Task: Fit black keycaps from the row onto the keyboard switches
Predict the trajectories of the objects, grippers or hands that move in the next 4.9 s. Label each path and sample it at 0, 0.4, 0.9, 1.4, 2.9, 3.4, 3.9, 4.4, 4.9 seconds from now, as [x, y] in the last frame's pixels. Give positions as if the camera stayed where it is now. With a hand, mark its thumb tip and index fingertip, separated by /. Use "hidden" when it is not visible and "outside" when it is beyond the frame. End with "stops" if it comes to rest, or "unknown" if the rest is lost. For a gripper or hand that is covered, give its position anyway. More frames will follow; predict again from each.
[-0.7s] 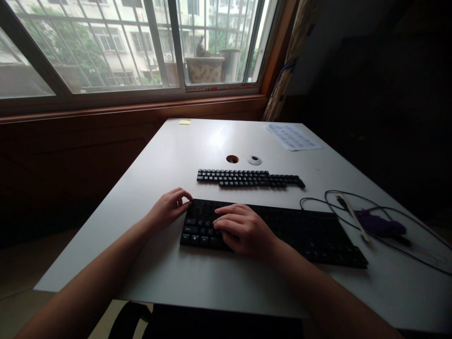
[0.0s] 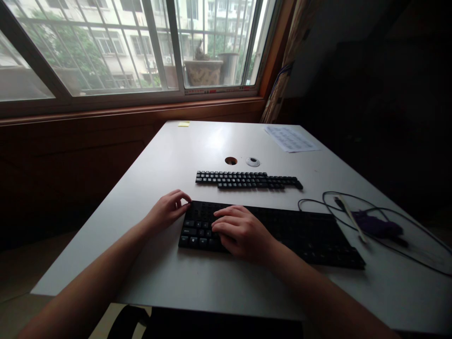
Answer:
left hand: [190, 204]/[191, 204] [192, 201]/[195, 200] [214, 189]/[220, 186] [213, 193]/[219, 192] [221, 229]/[220, 230] [221, 229]/[219, 231] [209, 215]/[215, 215] [194, 201]/[196, 201] [194, 203]/[196, 203]
right hand: [221, 233]/[214, 234] [221, 233]/[214, 234] [243, 208]/[236, 208] [250, 205]/[244, 205] [248, 208]/[242, 208] [247, 209]/[241, 209] [233, 211]/[226, 204] [221, 224]/[219, 203] [220, 225]/[217, 202]

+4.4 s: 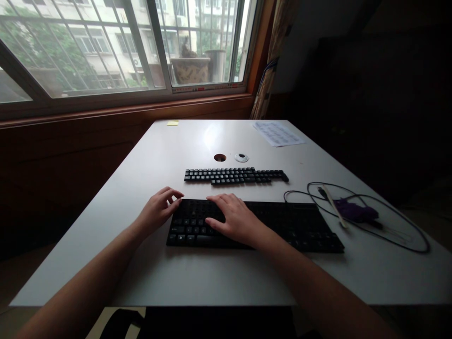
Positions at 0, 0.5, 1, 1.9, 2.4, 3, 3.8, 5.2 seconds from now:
right hand: [208, 220]/[207, 200] [208, 221]/[204, 199] [209, 219]/[205, 198] [209, 219]/[206, 197] [214, 226]/[198, 219] [209, 239]/[198, 225] [209, 242]/[197, 229] [216, 210]/[211, 206]

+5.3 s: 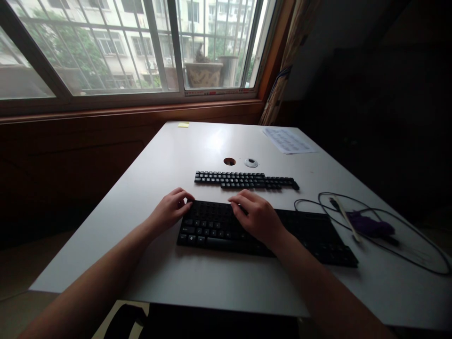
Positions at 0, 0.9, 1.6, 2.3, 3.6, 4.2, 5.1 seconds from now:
black keycap: [223, 185] [223, 185] [221, 193] [221, 194] [223, 223] [223, 226] hidden
right hand: [234, 205]/[228, 204] [233, 195]/[223, 184] [227, 195]/[219, 190] [223, 196]/[220, 194] [223, 225]/[224, 224] [225, 230]/[224, 224] [224, 226]/[218, 205]

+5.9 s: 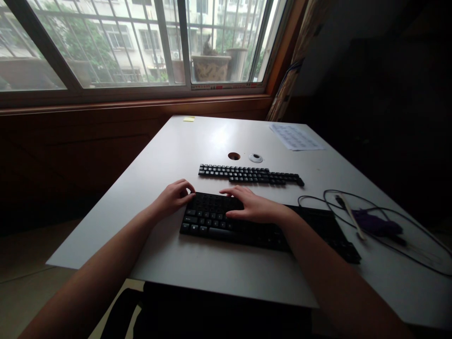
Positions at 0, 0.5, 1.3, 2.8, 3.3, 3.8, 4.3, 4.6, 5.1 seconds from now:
left hand: [195, 195]/[195, 195] [195, 195]/[195, 196] [206, 225]/[214, 226] [185, 188]/[187, 183] [184, 187]/[189, 182] [189, 189]/[194, 188] [190, 191]/[194, 188] [192, 192]/[197, 188] [193, 193]/[197, 189]

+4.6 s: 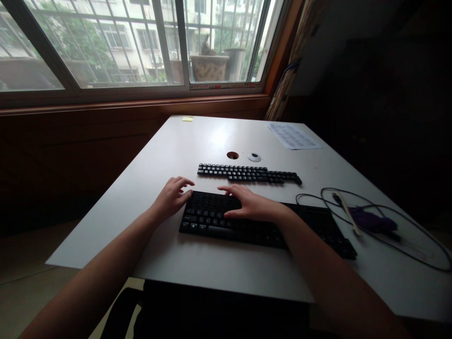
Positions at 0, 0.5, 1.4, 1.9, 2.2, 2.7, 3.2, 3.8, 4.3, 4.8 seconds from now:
black keycap: [230, 178] [230, 178] [230, 178] [224, 185] [224, 187] [229, 192] [231, 191] [228, 212] [229, 213] [228, 216]
right hand: [226, 215]/[218, 190] [225, 213]/[218, 190] [236, 191]/[228, 174] [233, 191]/[222, 182] [230, 192]/[220, 187] [231, 192]/[224, 193] [231, 192]/[227, 191] [231, 216]/[228, 212] [230, 217]/[228, 212] [230, 221]/[227, 216]

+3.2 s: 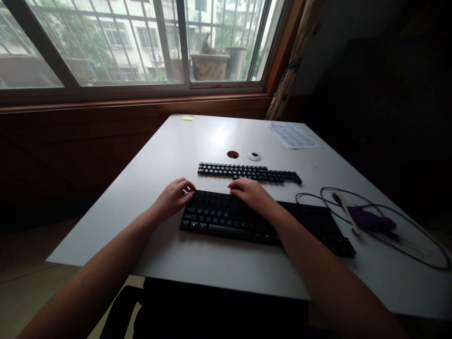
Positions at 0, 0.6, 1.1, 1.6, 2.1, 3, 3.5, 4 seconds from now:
black keycap: [231, 190] [229, 211] [229, 212] [228, 215] hidden hidden [231, 216] [232, 214]
right hand: [232, 191]/[228, 190] [231, 214]/[228, 210] [230, 215]/[228, 210] [230, 219]/[227, 214] [229, 222]/[225, 213] [230, 222]/[227, 212] [231, 221]/[232, 217] [235, 217]/[231, 214]

